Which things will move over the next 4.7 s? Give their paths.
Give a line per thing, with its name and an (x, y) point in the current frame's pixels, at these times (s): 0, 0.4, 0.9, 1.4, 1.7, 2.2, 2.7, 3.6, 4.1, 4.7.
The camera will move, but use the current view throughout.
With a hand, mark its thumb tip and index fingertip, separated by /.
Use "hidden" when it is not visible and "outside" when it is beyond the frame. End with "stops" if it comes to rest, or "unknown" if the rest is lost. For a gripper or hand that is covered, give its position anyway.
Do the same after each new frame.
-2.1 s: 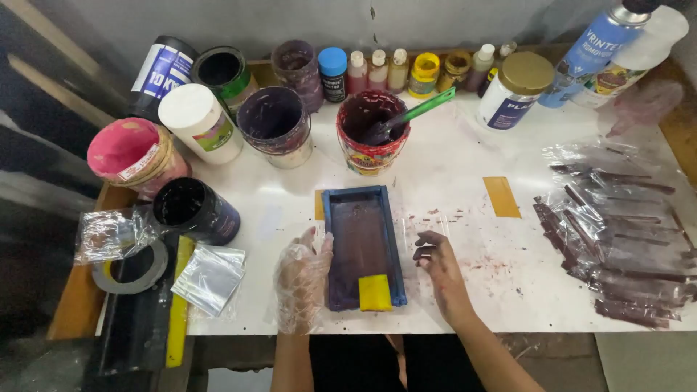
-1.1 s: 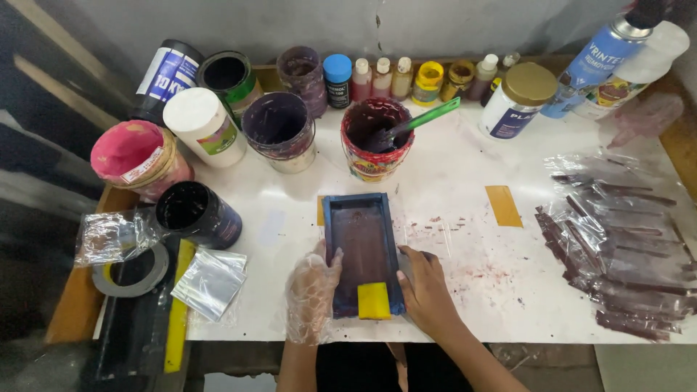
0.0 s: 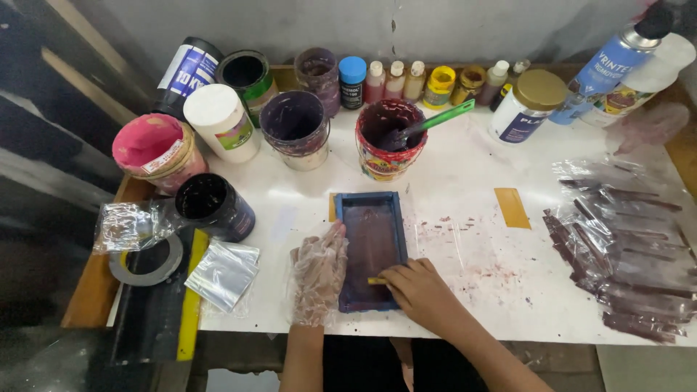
small yellow squeegee: (379, 281) (376, 207) (380, 216) (379, 265) (374, 224) (378, 263) (374, 255) (372, 222) (374, 266) (379, 269)
right hand: (390, 287)/(379, 276) (379, 212)/(380, 211) (387, 217)/(385, 208) (390, 267)/(383, 265) (389, 229)/(379, 225) (391, 262)/(381, 261) (390, 258)/(378, 256) (379, 225)/(378, 224) (386, 265)/(382, 266) (390, 273)/(382, 272)

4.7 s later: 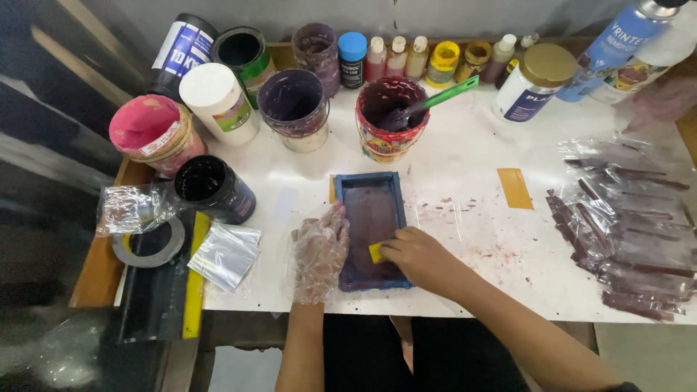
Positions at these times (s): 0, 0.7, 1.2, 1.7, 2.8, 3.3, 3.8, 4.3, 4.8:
small yellow squeegee: (379, 253) (384, 250) (407, 207) (377, 201) (383, 260) (383, 264) (375, 211) (372, 200) (379, 261)
right hand: (390, 256)/(383, 255) (396, 260)/(385, 252) (413, 207)/(408, 195) (386, 209)/(380, 202) (389, 268)/(384, 265) (399, 280)/(384, 265) (386, 217)/(377, 211) (379, 203)/(373, 198) (387, 261)/(380, 257)

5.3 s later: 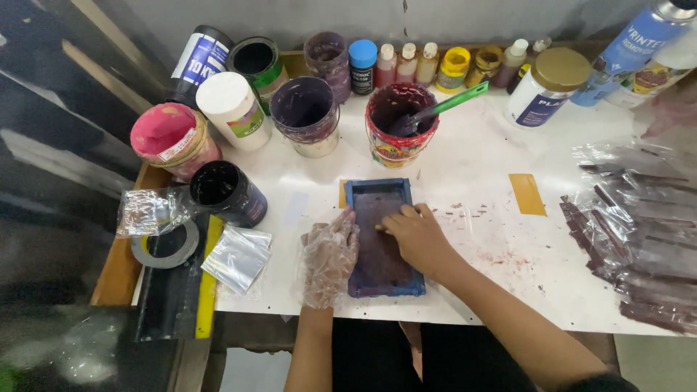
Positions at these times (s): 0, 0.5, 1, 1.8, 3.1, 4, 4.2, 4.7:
blue screen printing frame: (382, 237) (383, 238) (380, 239) (378, 235) (284, 284) (405, 244) stops
small yellow squeegee: (382, 226) (376, 207) (389, 269) (424, 284) stops
clear plastic sheet: (452, 230) (452, 230) (452, 230) (452, 230) (391, 240) (358, 232) stops
left hand: (355, 233)/(353, 214) (355, 234)/(353, 214) (355, 231)/(352, 214) (348, 282)/(354, 246) (259, 306)/(247, 308) (379, 254)/(366, 251) (386, 253)/(372, 252) (379, 261)/(363, 256)
right hand: (388, 229)/(385, 226) (383, 208)/(380, 206) (416, 272)/(396, 270) (437, 260)/(434, 239) (337, 298)/(333, 267) (454, 271)/(448, 246) (445, 273)/(447, 247) (447, 273)/(449, 248)

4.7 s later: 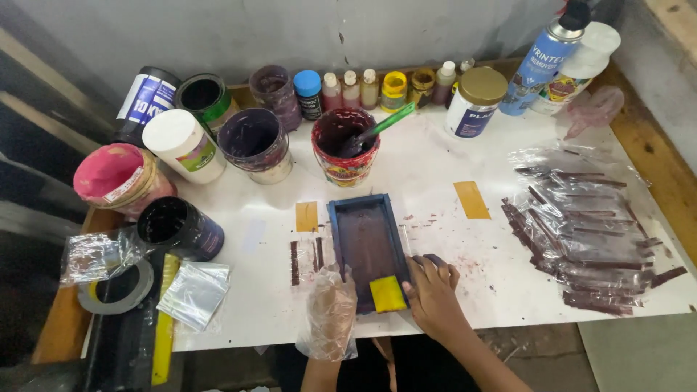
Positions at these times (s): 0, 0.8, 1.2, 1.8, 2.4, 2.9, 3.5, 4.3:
small yellow squeegee: (387, 293) (387, 293) (385, 296) (379, 244) (375, 211) (372, 238) (371, 254) (368, 256)
left hand: (348, 278)/(333, 276) (349, 284)/(338, 258) (371, 303)/(337, 260) (364, 305)/(342, 258) (364, 302)/(342, 247) (363, 307)/(344, 246) (362, 314)/(347, 258) (365, 323)/(344, 259)
right hand: (406, 282)/(408, 258) (402, 284)/(401, 258) (401, 293)/(400, 262) (389, 252)/(386, 243) (384, 211)/(383, 209) (379, 245)/(376, 237) (386, 262)/(378, 254) (385, 260)/(375, 256)

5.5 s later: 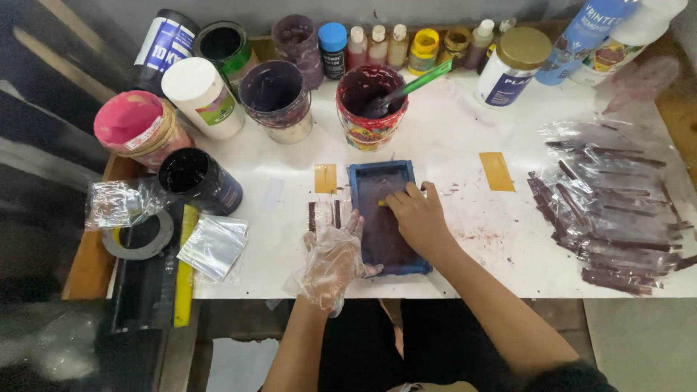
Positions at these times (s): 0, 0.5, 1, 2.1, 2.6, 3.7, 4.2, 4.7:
small yellow squeegee: (384, 203) (388, 227) (387, 209) (385, 219) (376, 183) (388, 199) (392, 236) (394, 201)
left hand: (373, 277)/(361, 222) (376, 276)/(357, 222) (373, 276)/(357, 221) (308, 196)/(348, 191) (308, 198)/(349, 194) (305, 200)/(342, 189) (302, 225)/(335, 214) (298, 220)/(332, 211)
right hand: (397, 205)/(391, 204) (402, 232)/(393, 229) (398, 214)/(391, 212) (398, 221)/(391, 220) (377, 185)/(384, 183) (398, 198)/(397, 198) (402, 238)/(400, 236) (407, 199)/(401, 197)

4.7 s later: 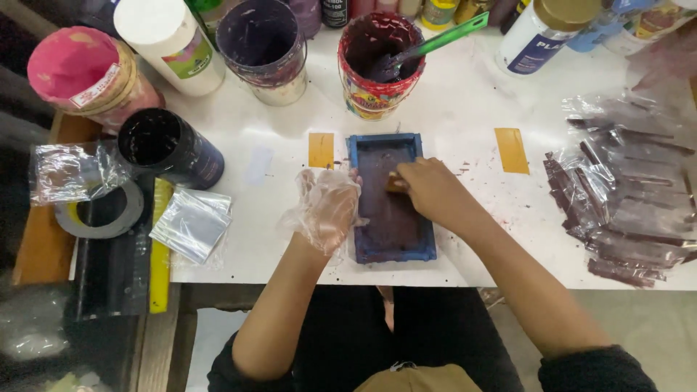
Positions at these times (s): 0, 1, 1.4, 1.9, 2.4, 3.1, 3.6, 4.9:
small yellow squeegee: (396, 183) (390, 188) (390, 210) (389, 220) (387, 195) (387, 200) (393, 176) (392, 211)
left hand: (287, 198)/(325, 189) (308, 180)/(344, 167) (307, 179)/(338, 164) (304, 176)/(339, 161) (302, 180)/(341, 165) (319, 176)/(348, 161) (343, 191)/(338, 193) (345, 182)/(342, 195)
right hand: (412, 183)/(405, 179) (397, 188)/(394, 182) (402, 211)/(394, 207) (401, 221)/(392, 217) (398, 198)/(391, 195) (398, 202)/(390, 198) (406, 179)/(400, 171) (400, 210)/(395, 207)

